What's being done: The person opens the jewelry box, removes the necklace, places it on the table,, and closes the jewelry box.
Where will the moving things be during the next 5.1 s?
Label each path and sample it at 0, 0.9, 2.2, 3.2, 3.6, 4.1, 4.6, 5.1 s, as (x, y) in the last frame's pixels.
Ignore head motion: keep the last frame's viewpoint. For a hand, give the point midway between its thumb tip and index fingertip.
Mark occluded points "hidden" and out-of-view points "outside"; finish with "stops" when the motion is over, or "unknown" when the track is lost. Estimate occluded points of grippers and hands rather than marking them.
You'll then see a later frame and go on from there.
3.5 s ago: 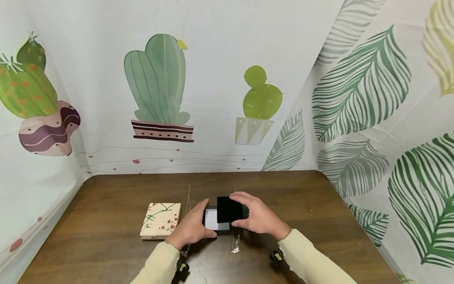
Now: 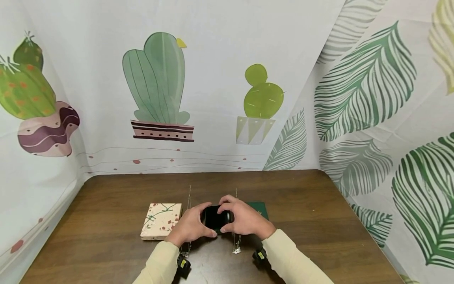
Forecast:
right hand: (220, 224) (222, 222) (223, 222) (223, 221) (223, 220) (222, 220) (226, 216) (238, 215)

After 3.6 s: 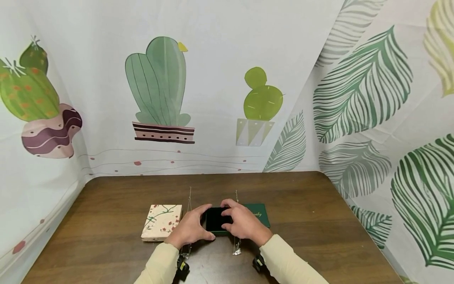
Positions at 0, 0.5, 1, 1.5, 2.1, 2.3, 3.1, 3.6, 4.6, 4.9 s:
green jewelry box lid: (257, 213) (257, 213) (257, 213) (257, 213) (257, 213) (257, 213) (254, 215) (253, 214) (242, 213) (238, 213)
right hand: (223, 222) (222, 221) (226, 218) (238, 216) (258, 218) (263, 221) (266, 218) (264, 216) (254, 215) (250, 214)

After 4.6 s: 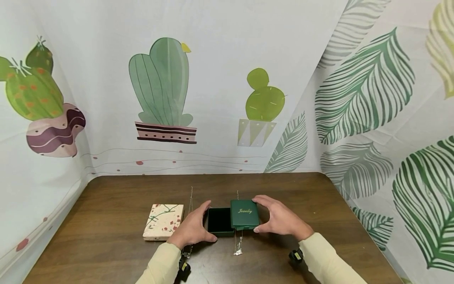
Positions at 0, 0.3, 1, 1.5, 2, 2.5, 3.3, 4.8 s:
green jewelry box lid: (245, 213) (241, 213) (229, 214) (222, 216) (220, 217) stops
right hand: (255, 215) (251, 215) (239, 215) (233, 217) (230, 219) stops

